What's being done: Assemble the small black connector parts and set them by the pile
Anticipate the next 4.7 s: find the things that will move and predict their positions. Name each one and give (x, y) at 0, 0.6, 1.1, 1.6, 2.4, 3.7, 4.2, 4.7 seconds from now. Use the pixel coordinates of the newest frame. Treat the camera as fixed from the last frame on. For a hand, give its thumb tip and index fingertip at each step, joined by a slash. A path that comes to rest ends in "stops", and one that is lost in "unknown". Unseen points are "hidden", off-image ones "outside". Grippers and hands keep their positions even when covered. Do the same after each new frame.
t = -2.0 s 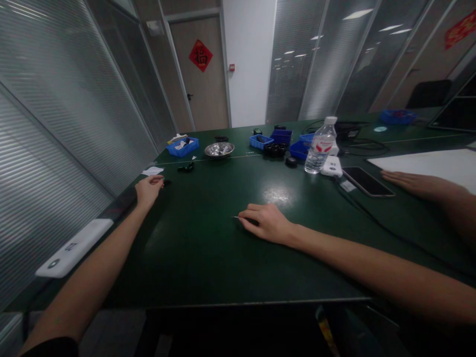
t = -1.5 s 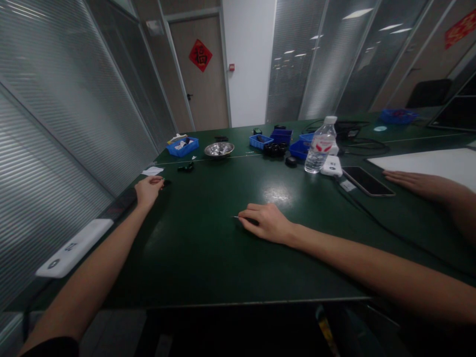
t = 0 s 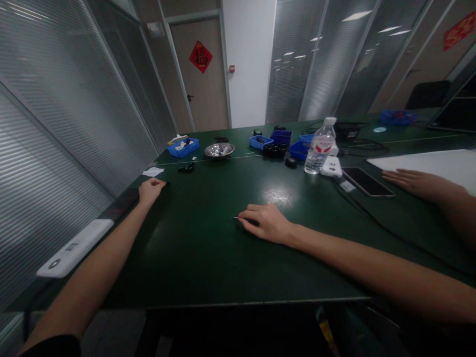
small screwdriver: (242, 219) (242, 219) (243, 220) (242, 219) (242, 220) (221, 270) (212, 263) (200, 255)
small black connector part: (168, 183) (168, 183) (168, 183) (166, 185) (162, 182) (225, 211) (231, 212) (225, 212)
left hand: (165, 184)/(163, 185) (163, 184)/(162, 186) (165, 186)/(166, 183) (169, 187)/(172, 183) (165, 183)/(167, 178) (229, 214)/(234, 212) (228, 210)/(235, 209) (228, 212)/(234, 213)
right hand: (243, 222)/(239, 219) (243, 222)/(238, 220) (243, 222)/(239, 220) (243, 223)/(238, 221) (243, 223)/(238, 221) (231, 277)/(214, 261) unknown

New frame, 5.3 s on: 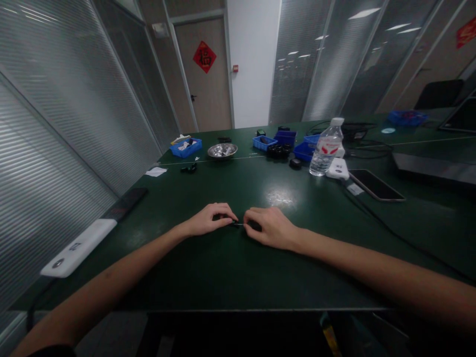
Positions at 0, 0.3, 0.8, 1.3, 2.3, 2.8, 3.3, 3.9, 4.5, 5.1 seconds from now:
small screwdriver: (247, 225) (247, 223) (246, 224) (245, 223) (251, 214) stops
small black connector part: (228, 219) (228, 220) (232, 222) (234, 224) (235, 225) (228, 212) (223, 210) (223, 209) (203, 199) (197, 195)
left hand: (232, 221)/(238, 222) (231, 221)/(237, 222) (232, 224)/(238, 223) (233, 225)/(241, 223) (234, 229)/(243, 225) (225, 212)/(232, 209) (213, 201)/(218, 199) (222, 210)/(225, 209) (208, 199)/(210, 199) (200, 198)/(200, 194)
right hand: (246, 228)/(247, 227) (248, 226)/(248, 226) (247, 227)/(246, 227) (244, 227)/(244, 224) (251, 215)/(252, 216) (250, 217)/(251, 218) stops

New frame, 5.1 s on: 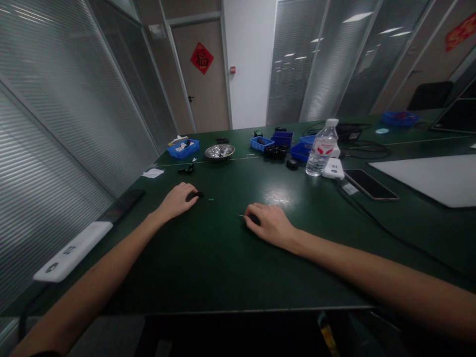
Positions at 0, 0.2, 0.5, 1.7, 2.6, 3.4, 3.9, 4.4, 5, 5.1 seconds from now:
small black connector part: (195, 195) (193, 193) (192, 192) (187, 188) (161, 187) stops
left hand: (198, 199)/(198, 194) (196, 196)/(197, 191) (210, 201)/(214, 197) (190, 189)/(189, 187) (163, 187)/(161, 187) (162, 188)/(160, 187) (163, 189)/(161, 187) (165, 185)/(165, 181) stops

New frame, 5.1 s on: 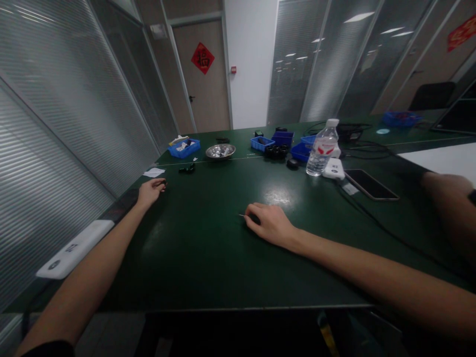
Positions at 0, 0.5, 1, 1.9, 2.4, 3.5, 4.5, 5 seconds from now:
small black connector part: (162, 184) (161, 184) (162, 185) (201, 188) (237, 221) stops
tiny metal screw: hidden hidden hidden (205, 188) (241, 220) (236, 218) hidden hidden
left hand: (166, 186)/(166, 181) (165, 184)/(164, 180) (165, 187)/(164, 182) (199, 191)/(203, 185) (233, 225)/(240, 216) (231, 226)/(237, 215) (233, 229)/(241, 219) (234, 230)/(241, 220)

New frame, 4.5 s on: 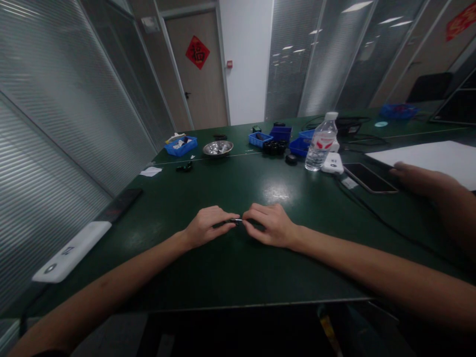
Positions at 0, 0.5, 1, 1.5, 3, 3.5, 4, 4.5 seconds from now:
small screwdriver: (245, 220) (245, 218) (246, 212) (246, 212) hidden hidden hidden (219, 265)
small black connector part: (233, 221) (233, 220) (231, 217) (161, 186) stops
left hand: (231, 227)/(239, 218) (232, 229)/(239, 218) (234, 222)/(241, 217) (227, 211)/(233, 209) (156, 182)/(155, 181) (153, 180)/(152, 178) (157, 181)/(154, 177) (159, 182)/(157, 179)
right hand: (247, 224)/(244, 221) (247, 221)/(245, 219) (246, 215)/(245, 214) (246, 214)/(246, 213) unknown

